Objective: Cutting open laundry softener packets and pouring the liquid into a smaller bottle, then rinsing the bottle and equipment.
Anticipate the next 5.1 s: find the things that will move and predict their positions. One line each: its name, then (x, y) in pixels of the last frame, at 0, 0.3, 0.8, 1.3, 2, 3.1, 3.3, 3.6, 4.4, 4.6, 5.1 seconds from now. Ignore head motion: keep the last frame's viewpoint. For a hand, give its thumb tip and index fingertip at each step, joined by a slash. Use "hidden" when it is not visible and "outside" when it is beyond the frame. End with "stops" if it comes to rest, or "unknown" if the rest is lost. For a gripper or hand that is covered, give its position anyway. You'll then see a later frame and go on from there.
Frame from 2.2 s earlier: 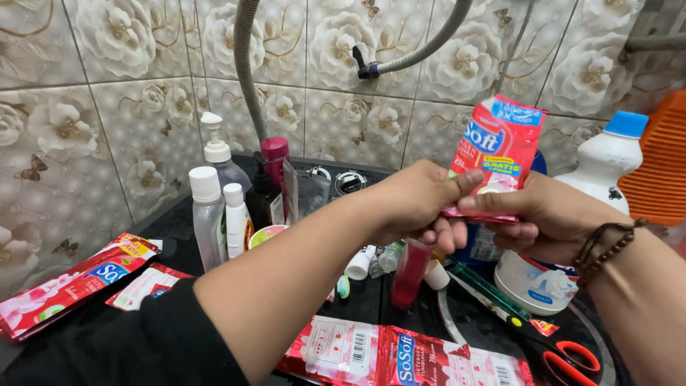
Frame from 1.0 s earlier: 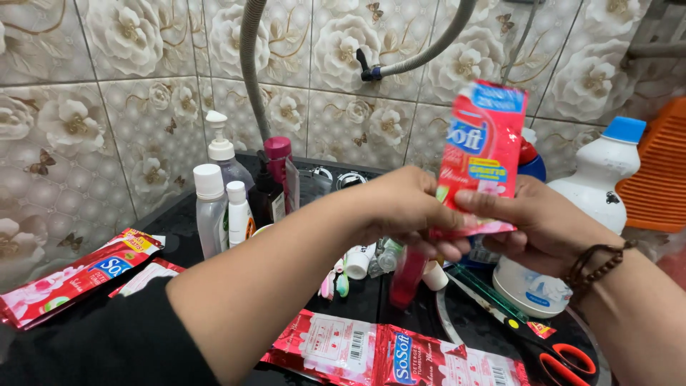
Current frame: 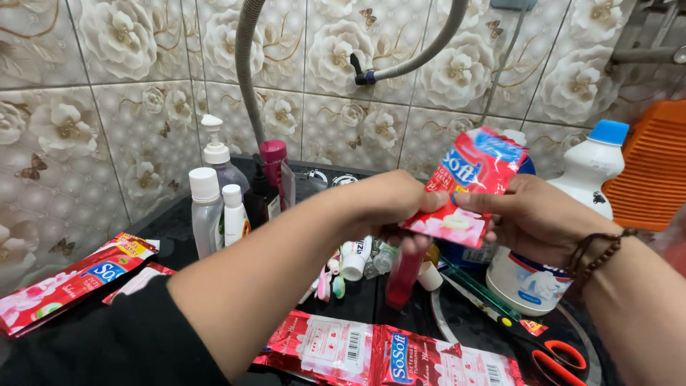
red SoSoft softener packet: (467, 187) (468, 176) (448, 199) (434, 250) (512, 250) (493, 219) (498, 218) (499, 217) (498, 236) (481, 242) (404, 278)
left hand: (445, 192)/(433, 223) (444, 202)/(437, 211) (438, 220)/(436, 218) (453, 227)/(444, 236) (478, 202)/(480, 216) (471, 189)/(501, 195) (472, 200)/(490, 205) (467, 194)/(481, 193) (454, 206)/(463, 210) (445, 212)/(460, 218) (398, 246)/(400, 257)
right hand: (464, 197)/(463, 200) (453, 193)/(454, 204) (451, 207)/(452, 212) (459, 220)/(459, 226) (475, 210)/(474, 218) (466, 197)/(493, 197) (456, 195)/(477, 202) (445, 194)/(463, 206) (433, 204)/(450, 210) (426, 206)/(453, 211) (409, 231)/(433, 253)

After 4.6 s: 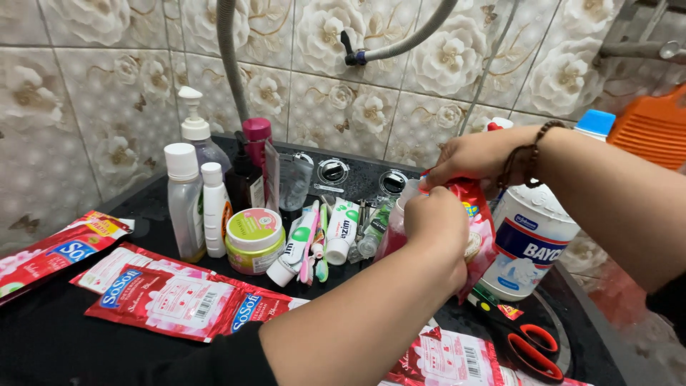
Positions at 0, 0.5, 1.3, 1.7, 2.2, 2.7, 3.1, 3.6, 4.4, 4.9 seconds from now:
red SoSoft softener packet: (474, 223) (396, 257) (368, 265) (419, 218) (476, 194) (490, 195) (496, 212) (492, 216) (406, 210) (117, 204)
left hand: (440, 192)/(454, 199) (392, 225)/(393, 236) (346, 264)/(342, 283) (403, 229)/(396, 241) (461, 204)/(447, 224) (482, 201)/(471, 219) (487, 204)/(475, 222) (481, 209)/(478, 229) (400, 215)/(389, 216) (107, 220)/(128, 218)
right hand: (421, 185)/(448, 192) (403, 211)/(426, 232) (352, 262)/(345, 251) (398, 197)/(394, 198) (428, 175)/(441, 178) (424, 175)/(443, 179) (427, 167)/(440, 168) (418, 176)/(426, 180) (400, 157)/(402, 155) (147, 195)/(160, 195)

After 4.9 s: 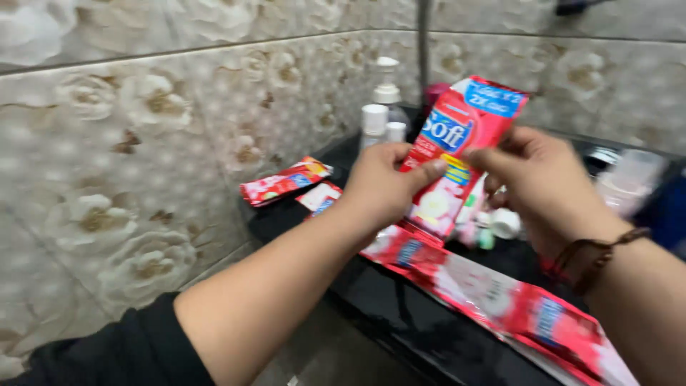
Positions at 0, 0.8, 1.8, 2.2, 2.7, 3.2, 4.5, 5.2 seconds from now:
red SoSoft softener packet: (453, 155) (323, 177) stops
black and orange scissors: hidden hidden outside outside outside outside (605, 356) (595, 356)
strip of red softener packets: (413, 255) (413, 255) (413, 255) (413, 255) (452, 239) (462, 245) (455, 248) (456, 251)
left hand: (447, 167)/(448, 168) (313, 181)/(311, 167) (613, 314)/(604, 286) (591, 311)/(583, 279) (583, 299)/(583, 278) (582, 311)/(580, 277) (567, 320)/(568, 296) (575, 312)/(572, 296)
right hand: (477, 151)/(479, 152) (349, 185)/(349, 196) outside outside outside outside (596, 351)/outside (576, 341)/outside

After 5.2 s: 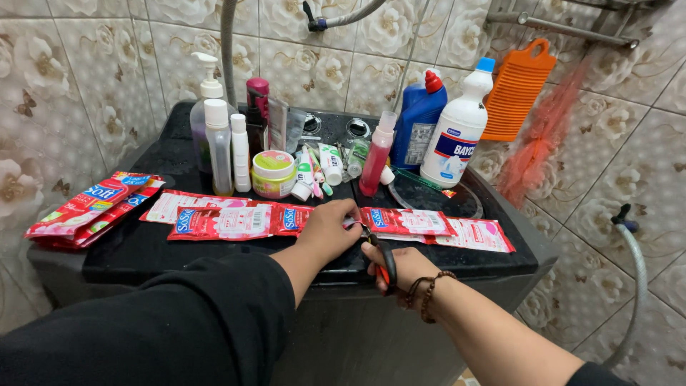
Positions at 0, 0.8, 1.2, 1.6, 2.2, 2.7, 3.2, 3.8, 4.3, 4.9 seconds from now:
red SoSoft softener packet: (407, 222) (407, 222) (394, 231) (421, 229) (397, 187) (394, 173) (363, 145) (400, 151) (431, 169) (446, 151)
black and orange scissors: (376, 249) (437, 251) (467, 244) (472, 252) (471, 195) (427, 128) (429, 139) (438, 151) (457, 187) (441, 202)
strip of red softener packets: (270, 221) (329, 199) stops
left hand: (358, 226)/(354, 217) (384, 213)/(347, 205) (374, 219)/(355, 209) (398, 199)/(385, 198) (396, 137)/(388, 132) (391, 134)/(387, 129) (381, 116)/(378, 122) (419, 125)/(416, 130) (434, 141)/(426, 147) (424, 123)/(423, 125)
right hand: (364, 242)/(372, 274) (444, 235)/(423, 278) (476, 233)/(457, 271) (480, 242)/(464, 280) (468, 198)/(463, 225) (404, 129)/(418, 124) (413, 128)/(405, 151) (436, 150)/(427, 181) (449, 193)/(451, 213) (461, 207)/(450, 195)

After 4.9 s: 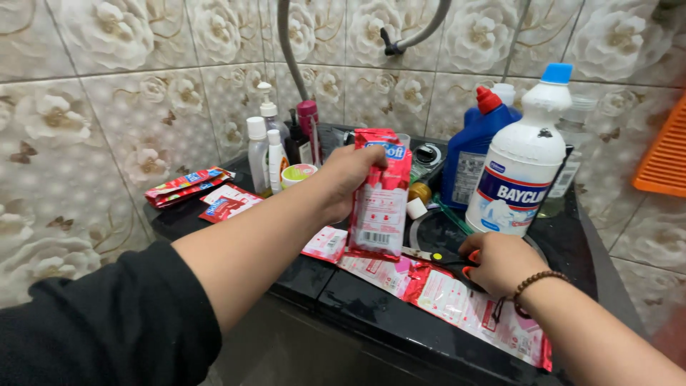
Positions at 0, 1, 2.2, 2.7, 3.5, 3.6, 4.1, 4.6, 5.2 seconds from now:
red SoSoft softener packet: (381, 195) (442, 87) (441, 81) (440, 84) (438, 85) (439, 84) (438, 83) (442, 85) (443, 88)
left hand: (384, 161)/(390, 164) (397, 103)/(413, 81) (393, 107)/(398, 110) (394, 105)/(399, 107) (395, 105)/(399, 108) (397, 101)/(400, 105) (407, 92)/(412, 96) stops
right hand: (472, 275)/(466, 256) (481, 66)/(458, 70) (479, 45)/(468, 47) (467, 50)/(460, 54) (447, 59)/(443, 63) (448, 59)/(443, 62) (444, 59)/(439, 64) (440, 65)/(438, 67) (437, 76)/(437, 74)

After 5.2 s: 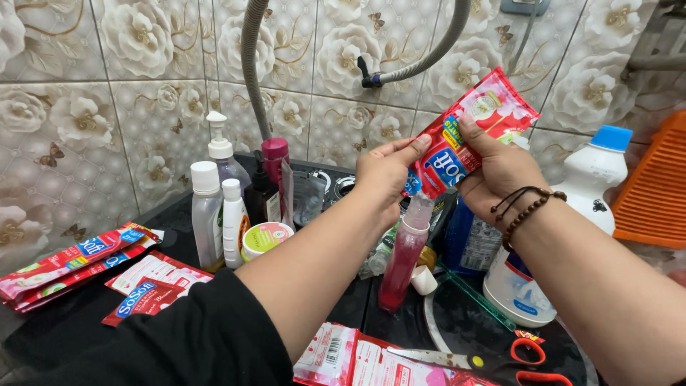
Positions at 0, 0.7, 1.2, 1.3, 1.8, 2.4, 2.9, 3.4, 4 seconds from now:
red SoSoft softener packet: (469, 134) (478, 130) (477, 131) (477, 132) (482, 132) (483, 131) (485, 129) (492, 132) (493, 136)
left hand: (427, 136)/(427, 138) (430, 134)/(428, 138) (426, 134)/(426, 137) (426, 135)/(426, 138) (431, 135)/(429, 139) (430, 133)/(428, 135) (435, 154)/(429, 145) (436, 160)/(429, 150) (433, 169)/(421, 154)
right hand: (468, 119)/(461, 115) (472, 118)/(468, 118) (458, 139)/(459, 140) (456, 144)/(460, 142) (457, 151)/(462, 158) (445, 160)/(455, 174) (450, 160)/(456, 169) (445, 166)/(451, 174) (442, 172)/(448, 178)

